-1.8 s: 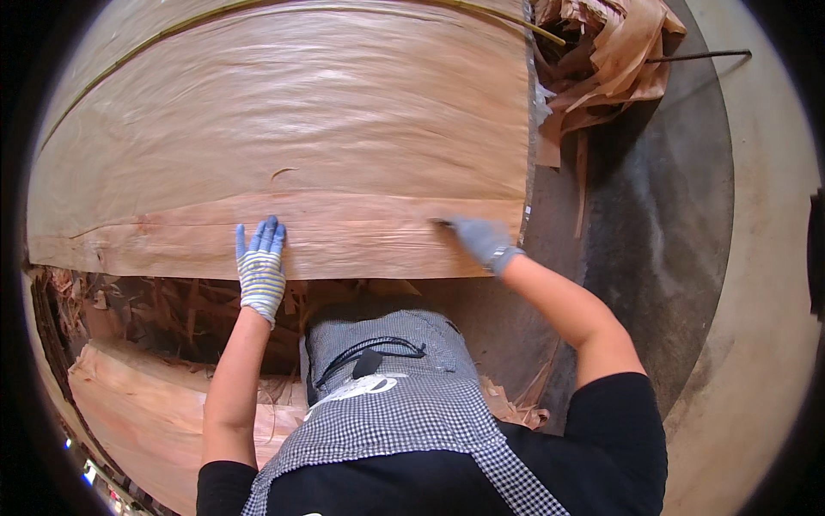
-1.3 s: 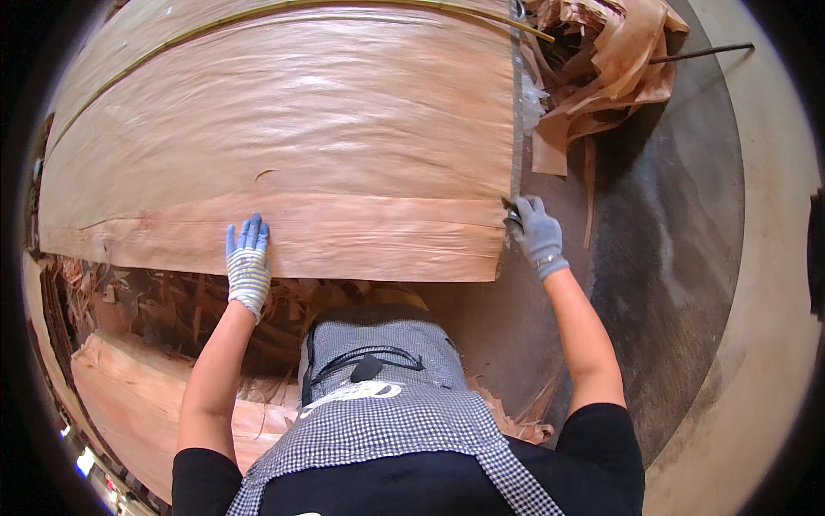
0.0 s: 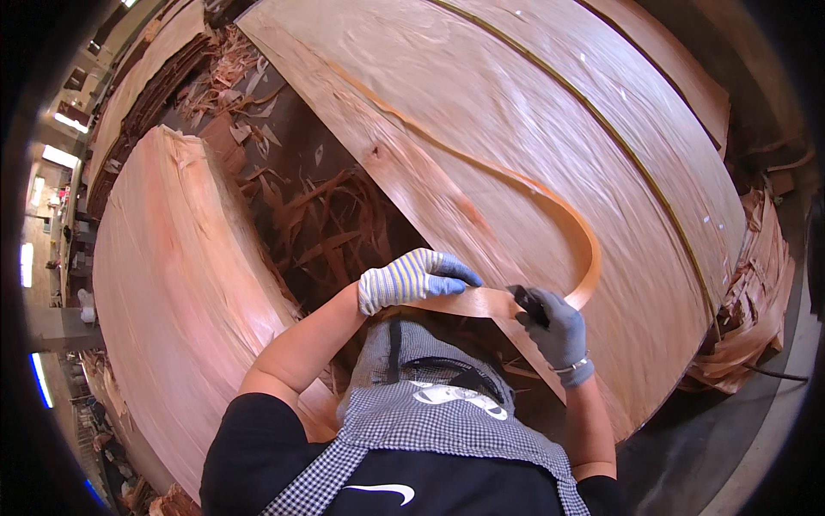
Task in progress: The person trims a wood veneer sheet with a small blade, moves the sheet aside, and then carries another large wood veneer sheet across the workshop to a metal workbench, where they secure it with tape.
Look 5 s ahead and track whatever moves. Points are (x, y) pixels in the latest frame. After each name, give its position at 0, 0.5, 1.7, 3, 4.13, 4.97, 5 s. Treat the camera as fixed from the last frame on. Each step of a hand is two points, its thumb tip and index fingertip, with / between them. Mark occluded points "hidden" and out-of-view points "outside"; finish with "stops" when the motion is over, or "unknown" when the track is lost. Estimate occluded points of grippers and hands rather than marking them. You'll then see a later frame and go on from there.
small dark blade: (526, 302) (403, 194) (380, 158) (431, 218) hidden outside outside
long curling veneer strip: (541, 190) (462, 113) (410, 89) (410, 89) (455, 100) outside outside
left hand: (462, 292)/(476, 282) (359, 192)/(367, 186) (364, 153)/(370, 136) (382, 164)/(368, 136) (342, 111)/(358, 82) (572, 457)/(579, 456) (574, 461)/(580, 461)
right hand: (525, 316)/(532, 294) (397, 216)/(406, 207) (383, 167)/(392, 165) (439, 227)/(444, 224) (495, 161)/(489, 150) outside outside

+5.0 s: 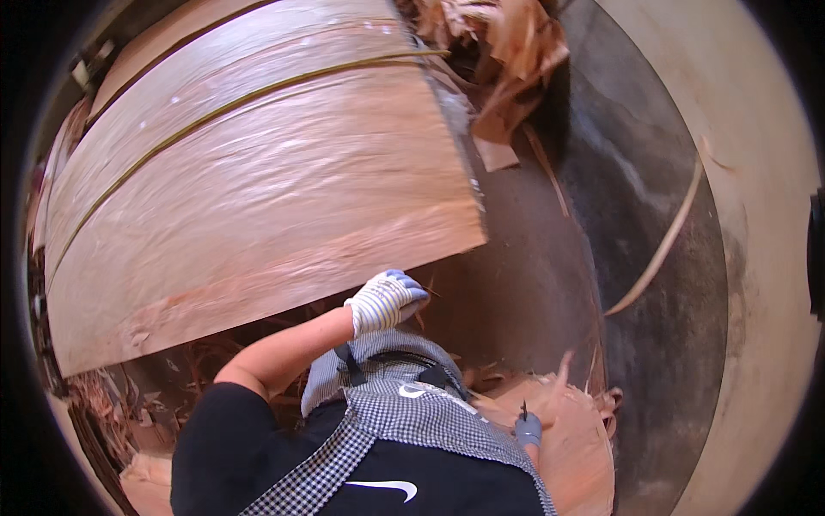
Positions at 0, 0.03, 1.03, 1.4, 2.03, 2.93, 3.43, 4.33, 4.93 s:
small dark blade: (523, 410) (525, 412) (619, 289) (615, 189) (541, 73) (441, 35) (454, 42) (484, 57) (437, 172)
long curling veneer strip: (657, 258) (644, 267) hidden hidden hidden hidden hidden hidden hidden
white tape strip: hidden hidden hidden hidden (524, 66) (447, 44) (455, 55) (470, 81) (474, 165)
left hand: (413, 307)/(421, 297) (427, 304)/(435, 295) (533, 190)/(528, 189) (485, 137)/(480, 136) (536, 79)/(532, 76) (456, 42)/(441, 43) (406, 69)/(395, 69) (489, 69)/(484, 76) (500, 194)/(490, 207)
right hand: (521, 419)/(523, 416) (522, 419)/(523, 414) (617, 290)/(618, 297) (613, 190)/(614, 193) (544, 77)/(533, 71) (440, 39)/(441, 42) (397, 57)/(398, 59) (479, 61)/(472, 60) (450, 174)/(444, 175)

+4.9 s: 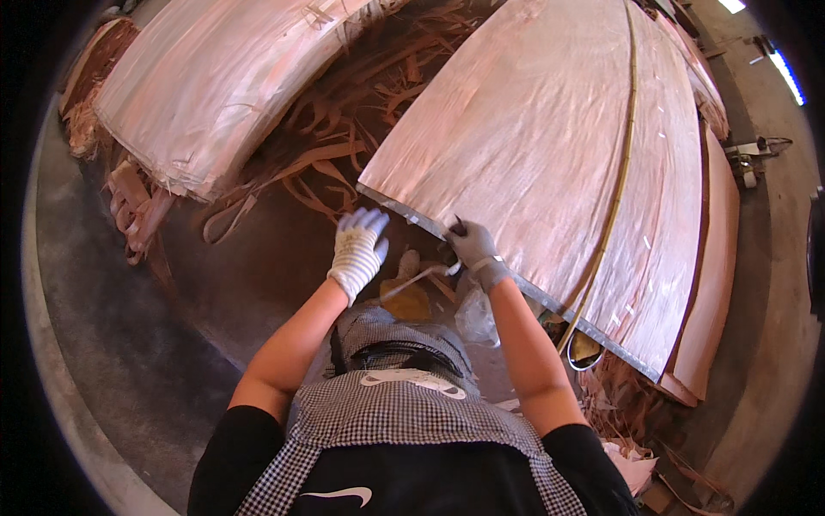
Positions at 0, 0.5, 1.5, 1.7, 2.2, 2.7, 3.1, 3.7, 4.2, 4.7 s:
small dark blade: (458, 226) (455, 200) (514, 100) (509, 113) (515, 125) (483, 78) (503, 56) (503, 30) (530, 16) (514, 16)
white tape strip: (432, 272) (464, 252) (469, 196) (478, 189) (473, 200) (491, 102) (498, 56) (489, 23) (517, 10) hidden
left hand: (387, 247)/(386, 218) (410, 217)/(418, 197) (483, 67)/(482, 66) (377, 96)/(382, 82) (287, 103)/(287, 103) (419, 22)/(425, 26) (499, 23)/(512, 26) outside/(528, 1) (521, 1)/(535, 4) outside/(523, 3)
right hand: (446, 234)/(448, 235) (455, 199)/(455, 198) (512, 97)/(513, 102) (507, 112)/(511, 117) (513, 124)/(517, 127) (478, 74)/(478, 80) (510, 55)/(505, 56) (503, 28)/(504, 31) (526, 10)/(524, 16) (512, 13)/(513, 17)

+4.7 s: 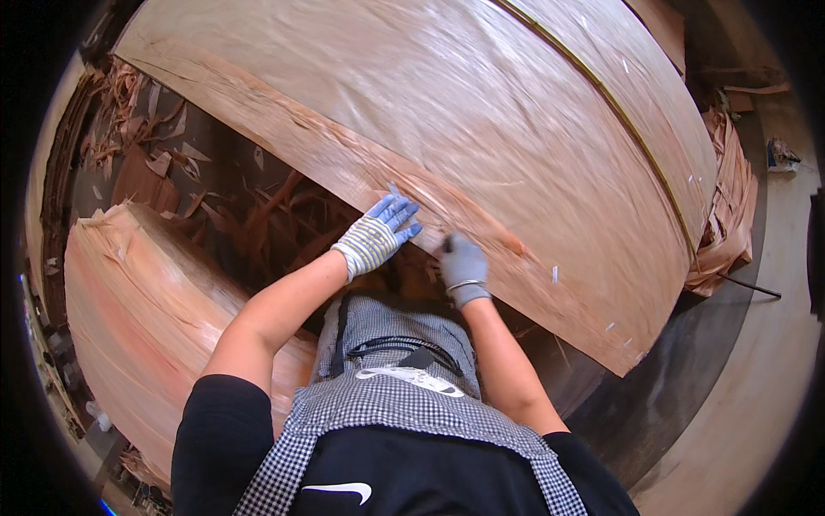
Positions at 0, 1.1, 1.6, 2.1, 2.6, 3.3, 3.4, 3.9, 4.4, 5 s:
small dark blade: (447, 244) (329, 154) (298, 95) (228, 61) (207, 50) (154, 10) (152, 11) (165, 4) (183, 27) (182, 125)
white tape strip: hidden (325, 199) (283, 118) (215, 96) (188, 73) (160, 17) (160, 19) (160, 13) (175, 32) (189, 36)
left hand: (402, 244)/(416, 226) (268, 137)/(273, 131) (259, 99)/(271, 80) (183, 75)/(189, 60) (183, 57)/(194, 41) (142, 27)/(131, 25) (143, 26)/(136, 21) (151, 21)/(153, 13) (159, 36)/(166, 21) (162, 65)/(169, 56)
right hand: (442, 248)/(449, 246) (318, 157)/(322, 162) (283, 96)/(288, 106) (219, 64)/(224, 69) (206, 48)/(210, 48) (150, 15)/(155, 16) (149, 17)/(155, 16) (161, 8)/(167, 4) (173, 33)/(184, 34) (174, 127)/(183, 128)

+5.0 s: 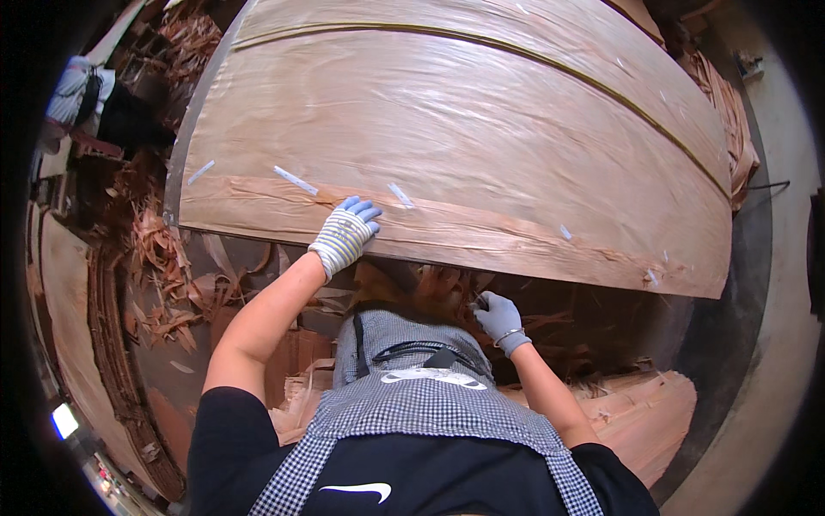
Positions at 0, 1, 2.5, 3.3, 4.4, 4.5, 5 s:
large wood veneer sheet: (451, 110) (507, 109) (683, 186) stops
small dark blade: (481, 302) (519, 268) (583, 424) hidden hidden hidden hidden
narrow veneer offcut strip: hidden hidden (623, 334) (662, 363) (712, 351) (712, 351) hidden
left hand: (370, 243)/(376, 228) (494, 192)/(486, 189) (598, 339)/(600, 333) (679, 310)/(672, 296) (727, 292)/(726, 290) (730, 288)/(730, 286) (733, 260)/(730, 254)
right hand: (473, 309)/(479, 304) (513, 271)/(522, 260) (580, 422)/(579, 423) (637, 507)/(633, 508) (705, 403)/(705, 406) (709, 395)/(708, 399) (741, 293)/(741, 292)

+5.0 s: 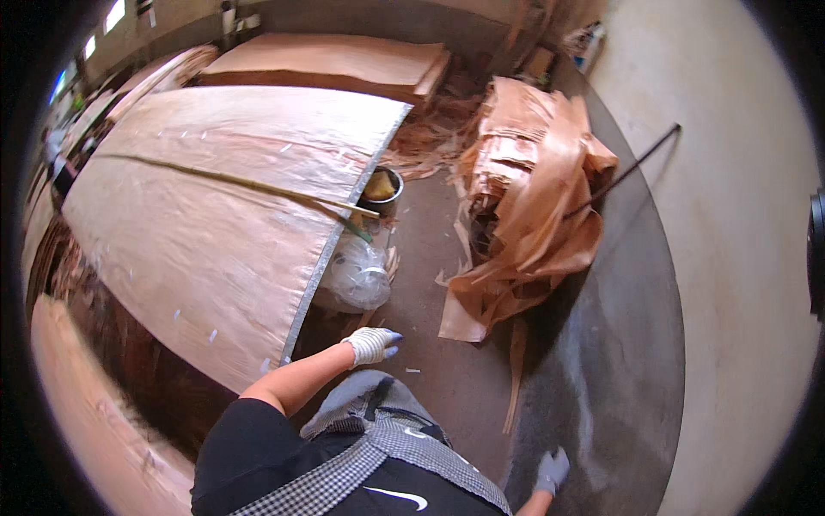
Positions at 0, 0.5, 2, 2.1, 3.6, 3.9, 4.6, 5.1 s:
large wood veneer sheet: (213, 200) (213, 200) (213, 200) (211, 219) (203, 194) (218, 191) (287, 126) (318, 99)
small dark blade: hidden (502, 308) hidden hidden hidden (382, 226) (443, 104) (462, 73)
long bamboo stick: (226, 179) (226, 179) (270, 441) (276, 439) (335, 241) (336, 210) (415, 91) hidden
left hand: (397, 351)/(400, 338) (395, 242)/(382, 228) (243, 380)/(238, 382) (249, 387)/(247, 391) (268, 372)/(263, 372) (279, 354)/(272, 350) (344, 169)/(341, 169) (399, 107)/(397, 111)
right hand: (551, 451)/(559, 447) (501, 308)/(499, 305) (451, 276)/(441, 275) (451, 279)/(441, 278) (355, 253)/(363, 255) (346, 211)/(352, 219) (422, 91)/(423, 95) (450, 63)/(450, 65)

